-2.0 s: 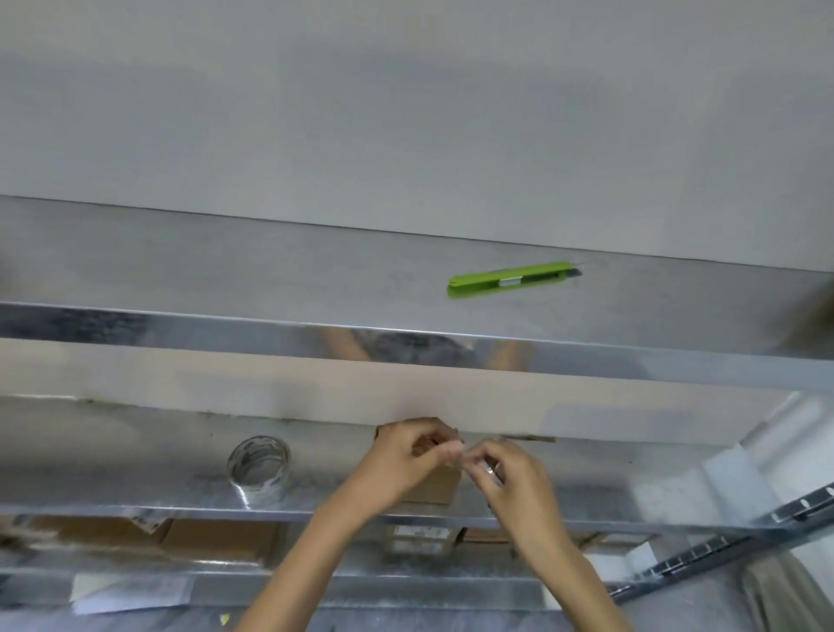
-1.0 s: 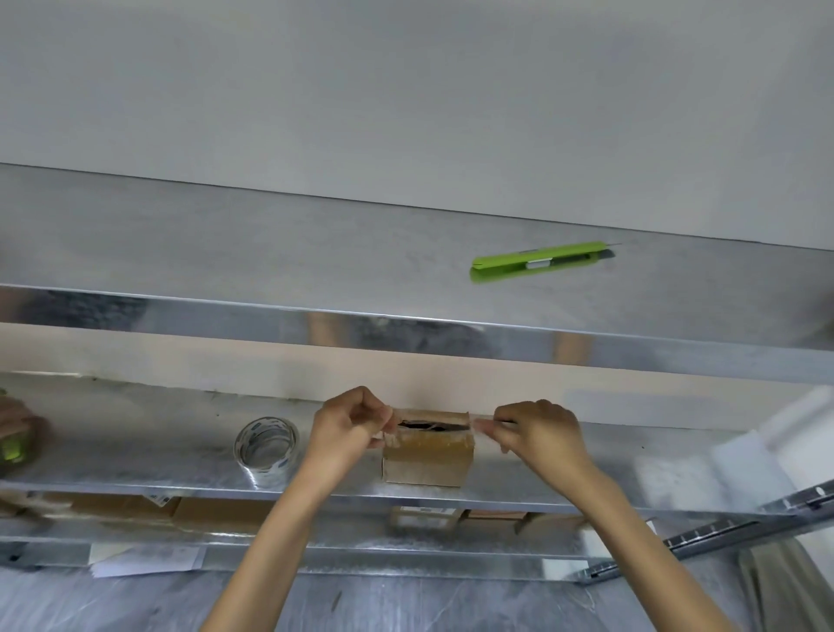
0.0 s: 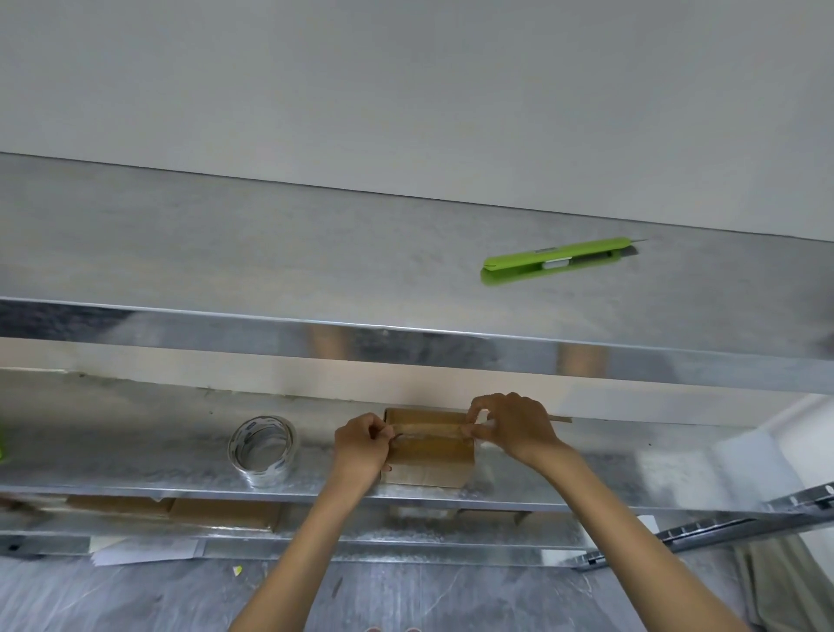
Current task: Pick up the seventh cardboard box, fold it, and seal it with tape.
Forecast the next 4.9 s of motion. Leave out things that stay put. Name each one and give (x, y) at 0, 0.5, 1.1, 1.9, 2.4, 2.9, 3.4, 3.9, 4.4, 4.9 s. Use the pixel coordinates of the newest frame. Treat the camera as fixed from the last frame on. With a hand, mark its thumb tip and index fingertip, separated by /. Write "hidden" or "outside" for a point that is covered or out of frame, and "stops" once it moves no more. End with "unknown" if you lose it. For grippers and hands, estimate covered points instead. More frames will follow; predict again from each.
small brown cardboard box: (429, 448) (429, 448) (429, 449) (432, 449) (444, 446) (447, 443) (435, 446) (440, 445) (471, 453) (435, 452)
clear tape roll: hidden hidden (489, 449) (490, 451) (504, 424) (527, 420) (495, 425) (495, 430) (503, 418) (501, 440)
left hand: (387, 424)/(390, 436) (388, 425)/(388, 436) (379, 443)/(384, 436) (389, 408)/(406, 395) (467, 463)/(476, 388) (452, 465)/(436, 403) (460, 409)/(420, 400) (457, 417)/(434, 385) (476, 453)/(467, 397) (423, 480)/(409, 425)
right hand: (460, 426)/(471, 422) (459, 430)/(483, 425) (460, 430)/(475, 431) (461, 427)/(474, 429) (508, 403)/(514, 426) (500, 409)/(534, 431) (472, 417)/(493, 439) (467, 418)/(486, 442) (512, 397)/(532, 435) (485, 425)/(512, 449)

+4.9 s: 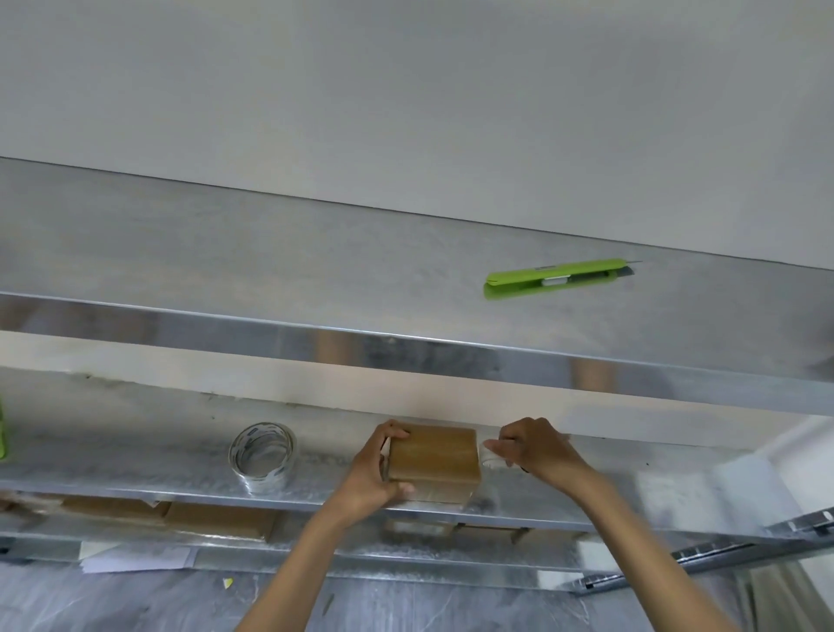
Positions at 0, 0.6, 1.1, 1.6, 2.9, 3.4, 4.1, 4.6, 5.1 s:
small brown cardboard box: (434, 464) (440, 462) (442, 462) (434, 459) (435, 463) (442, 471) (446, 472) (447, 471) (454, 475)
clear tape roll: (499, 453) (504, 467) (503, 468) (504, 468) (489, 445) (489, 453) (473, 449) (479, 444) (472, 442)
left hand: (421, 491)/(409, 436) (449, 481)/(428, 408) (451, 487)/(414, 428) (469, 474)/(483, 415) (419, 411)/(420, 423) (457, 473)/(452, 395) (438, 499)/(421, 446) (443, 497)/(426, 439) (430, 444)/(427, 431)
right hand: (484, 438)/(510, 463) (479, 453)/(509, 472) (478, 452)/(508, 470) (479, 448)/(497, 475) (461, 435)/(493, 453) (465, 436)/(489, 461) (458, 463)/(466, 463) (464, 488)/(473, 471) (580, 286)/(569, 281)

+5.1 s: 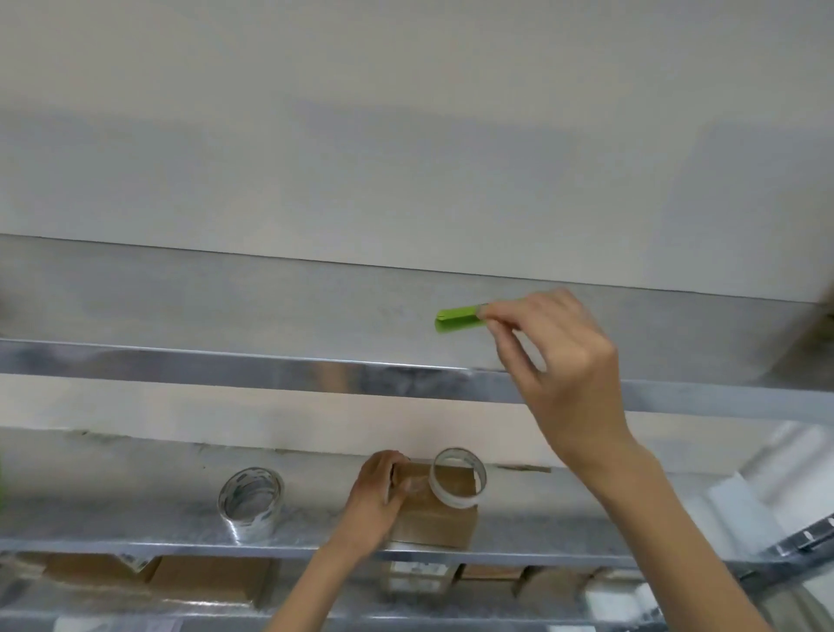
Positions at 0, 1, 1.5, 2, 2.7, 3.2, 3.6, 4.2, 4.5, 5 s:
green utility knife: (495, 313) (475, 552) (447, 536) (443, 551) (451, 556) (458, 528) (457, 525) (438, 541) (430, 542) (426, 539)
left hand: (410, 476)/(407, 463) (414, 480)/(415, 479) stops
right hand: (498, 313)/(491, 310) (449, 508)/(447, 481) (426, 498)/(424, 492) (424, 518)/(417, 510) (427, 518)/(421, 513) (435, 503)/(440, 486) (437, 505)/(444, 491) (422, 500)/(423, 495) (418, 504)/(416, 498) (418, 507)/(415, 502)

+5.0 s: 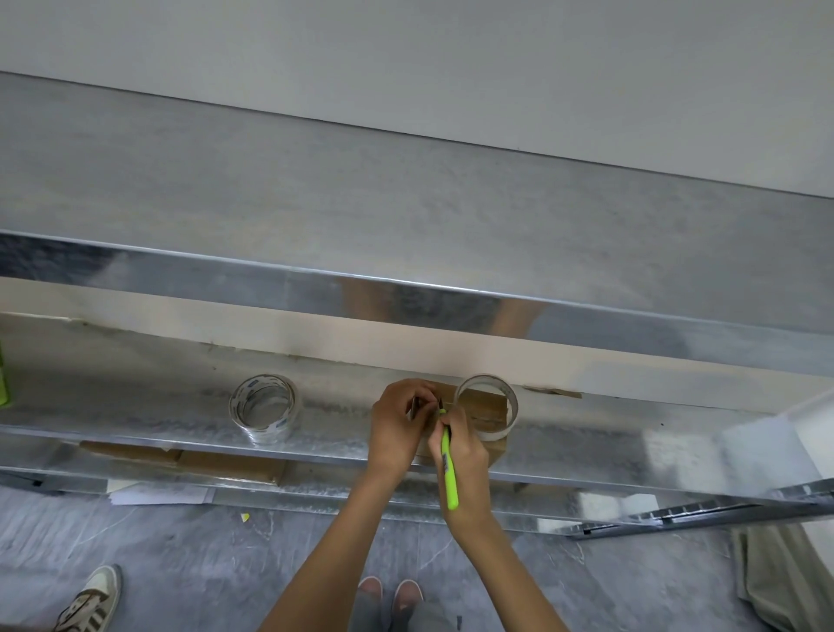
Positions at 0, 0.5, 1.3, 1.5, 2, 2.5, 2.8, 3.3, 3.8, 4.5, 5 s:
small brown cardboard box: (459, 422) (462, 421) (461, 420) (460, 419) (464, 423) (454, 426) (452, 438) (466, 437) (456, 437) (449, 427) (466, 426)
clear tape roll: (486, 407) (486, 407) (486, 407) (486, 407) (486, 407) (486, 407) (486, 407) (486, 407) (486, 407) (491, 396) (524, 414)
green utility knife: (447, 460) (453, 466) (447, 464) (464, 472) (449, 465) (487, 467) (590, 547) (636, 232) (590, 221) stops
right hand: (441, 431)/(440, 428) (446, 438)/(443, 433) (443, 441)/(438, 437) (455, 440)/(452, 437) (448, 447)/(443, 443) (460, 429)/(464, 434) (492, 466)/(511, 464) (687, 235)/(677, 232) (574, 425)/(529, 405) (461, 414)/(456, 414) (505, 411)/(500, 411)

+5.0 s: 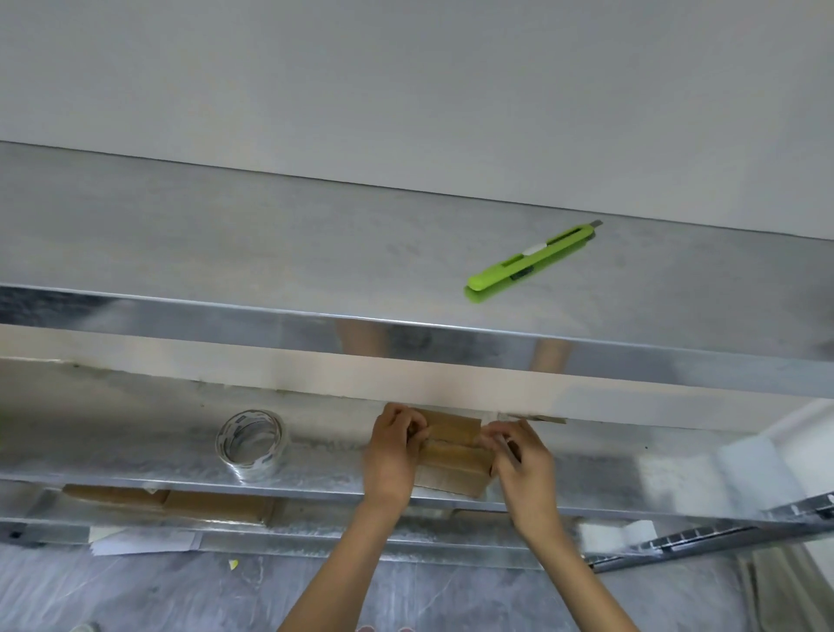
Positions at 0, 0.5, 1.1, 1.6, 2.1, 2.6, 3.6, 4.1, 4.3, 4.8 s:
small brown cardboard box: (450, 455) (453, 478) (453, 478) (453, 478) (453, 478) (453, 478) (453, 478) (453, 478) (453, 478) (454, 453)
clear tape roll: (503, 440) (505, 443) (486, 457) (475, 434) (508, 403) (513, 408) (801, 293) (652, 273) (668, 264) (668, 264)
left hand: (419, 429)/(427, 427) (475, 414)/(477, 405) (470, 412)/(470, 414) (448, 401)/(454, 385) (442, 400)/(447, 405) (430, 396)/(432, 405) (464, 414)/(472, 415) (405, 401)/(418, 397) (406, 398)/(397, 377) (406, 412)/(413, 412)
right hand: (485, 438)/(480, 438) (488, 425)/(482, 417) (478, 422)/(473, 403) (459, 449)/(474, 394) (474, 424)/(466, 387) (477, 422)/(476, 406) outside/(829, 251) (664, 266)/(669, 247) (500, 461)/(494, 461) (414, 491)/(427, 413)

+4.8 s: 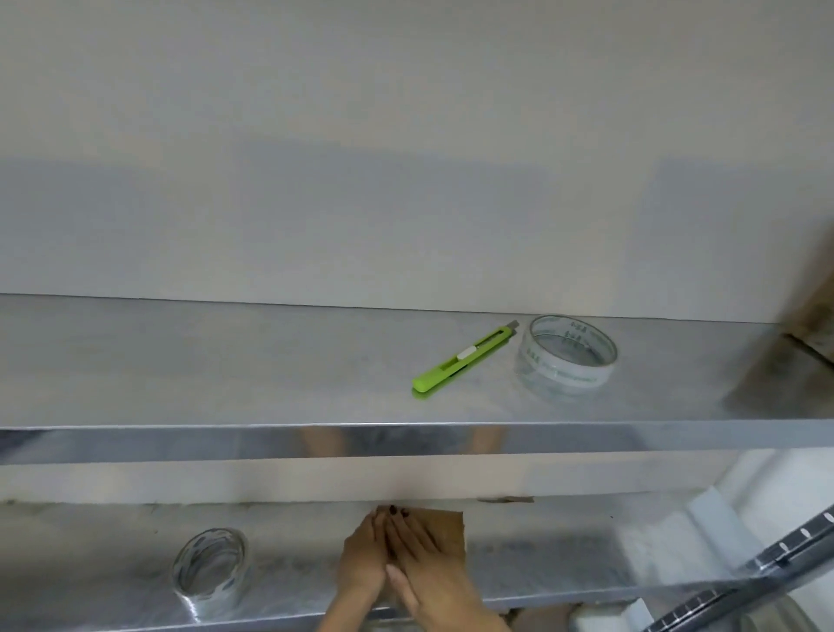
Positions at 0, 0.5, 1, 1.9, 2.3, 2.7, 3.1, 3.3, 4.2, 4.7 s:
small brown cardboard box: (425, 550) (421, 548) (394, 542) (413, 541) (404, 541) (409, 514) (399, 514) (393, 510) (405, 532) (417, 560)
left hand: (374, 511)/(381, 511) (377, 510)/(391, 523) (380, 496)/(363, 496) (362, 521)/(366, 513) (363, 513)/(369, 514) (386, 502)/(365, 514) (380, 491)/(380, 499) (376, 483)/(378, 496) (392, 512)/(385, 513) (371, 539)/(365, 541)
right hand: (386, 600)/(394, 509) (429, 562)/(456, 498) (384, 545)/(380, 483) (387, 565)/(372, 520) (432, 562)/(424, 512) (438, 537)/(424, 500) (422, 556)/(390, 513) (405, 549)/(392, 501) (381, 570)/(429, 501) (407, 612)/(456, 518)

